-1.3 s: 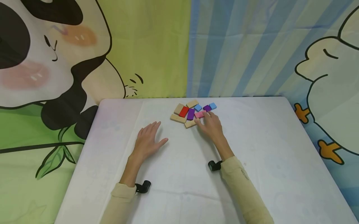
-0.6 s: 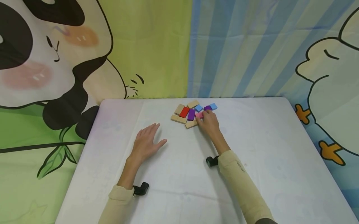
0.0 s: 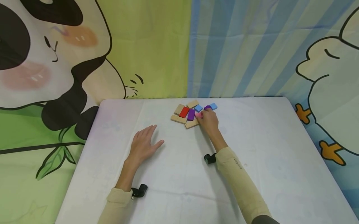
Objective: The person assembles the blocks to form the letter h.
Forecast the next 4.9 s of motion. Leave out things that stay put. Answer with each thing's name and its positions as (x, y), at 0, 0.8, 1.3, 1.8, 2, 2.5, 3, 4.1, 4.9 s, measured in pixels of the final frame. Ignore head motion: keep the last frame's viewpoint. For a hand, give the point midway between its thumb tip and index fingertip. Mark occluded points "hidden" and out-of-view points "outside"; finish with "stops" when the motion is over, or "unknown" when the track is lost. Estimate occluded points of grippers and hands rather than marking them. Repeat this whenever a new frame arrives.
pink rectangular block: (199, 115) (199, 115) (199, 115) (202, 115) (202, 114) (202, 114) (204, 114) (169, 138) (156, 155)
left hand: (158, 134) (158, 137) (154, 140) (153, 140) unknown
right hand: (198, 117) (197, 117) (198, 117) (201, 114) (200, 114) (201, 114) (202, 114) (167, 139) (153, 158)

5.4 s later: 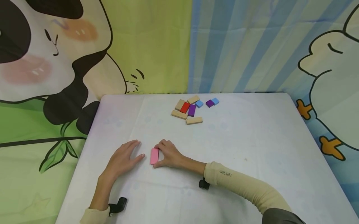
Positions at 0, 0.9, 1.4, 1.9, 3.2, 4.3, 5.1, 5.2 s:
purple rectangular block: (192, 110) (192, 110) (191, 111) (192, 110) (178, 117) (156, 143) stops
left hand: (139, 149) (148, 159) stops
right hand: (152, 158) (165, 138) (185, 111) (189, 110) (177, 118) (154, 144) stops

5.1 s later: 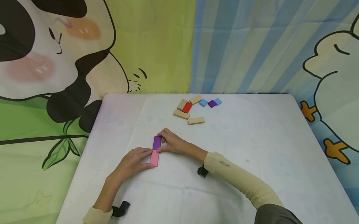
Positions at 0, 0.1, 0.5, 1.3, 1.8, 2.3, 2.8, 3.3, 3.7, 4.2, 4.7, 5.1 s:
long plain wooden block: (196, 121) (196, 121) (196, 121) (196, 121) (196, 121) (196, 121) (196, 121) (196, 121) (196, 117) (197, 115) (194, 111) (169, 121)
left hand: (150, 159) (150, 160) (152, 160) (152, 156) (154, 151) stops
right hand: (155, 144) (156, 144) (156, 143) (156, 144) (156, 143) (156, 143) (186, 123) (191, 123) (193, 120) (196, 117) (192, 112) (167, 122)

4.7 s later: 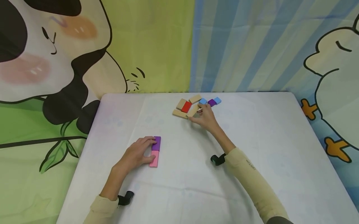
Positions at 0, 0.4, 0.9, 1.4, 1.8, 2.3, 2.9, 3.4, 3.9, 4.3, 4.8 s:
long plain wooden block: (193, 111) (167, 122) (159, 128) stops
right hand: (191, 112) (167, 122) (157, 129) (159, 128) (158, 128) (158, 128) (158, 128) (159, 128) (169, 118) (170, 116) (174, 112)

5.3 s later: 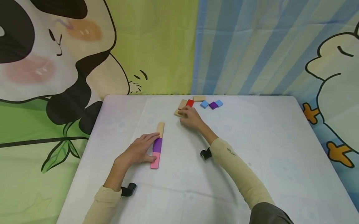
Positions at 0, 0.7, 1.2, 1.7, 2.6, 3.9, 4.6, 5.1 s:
long plain wooden block: (179, 114) (177, 119) (175, 118) (164, 114) stops
right hand: (178, 116) (175, 119) (173, 119) (163, 114) (161, 115) (162, 115) (178, 102) (188, 102)

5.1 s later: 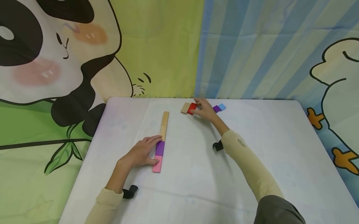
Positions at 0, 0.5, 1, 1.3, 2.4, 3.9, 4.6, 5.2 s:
red rectangular block: (192, 109) (192, 109) (192, 108) (192, 109) (192, 160) (192, 166) stops
right hand: (191, 105) (190, 108) (190, 107) (190, 108) (189, 163) (192, 161) (194, 152) (191, 124)

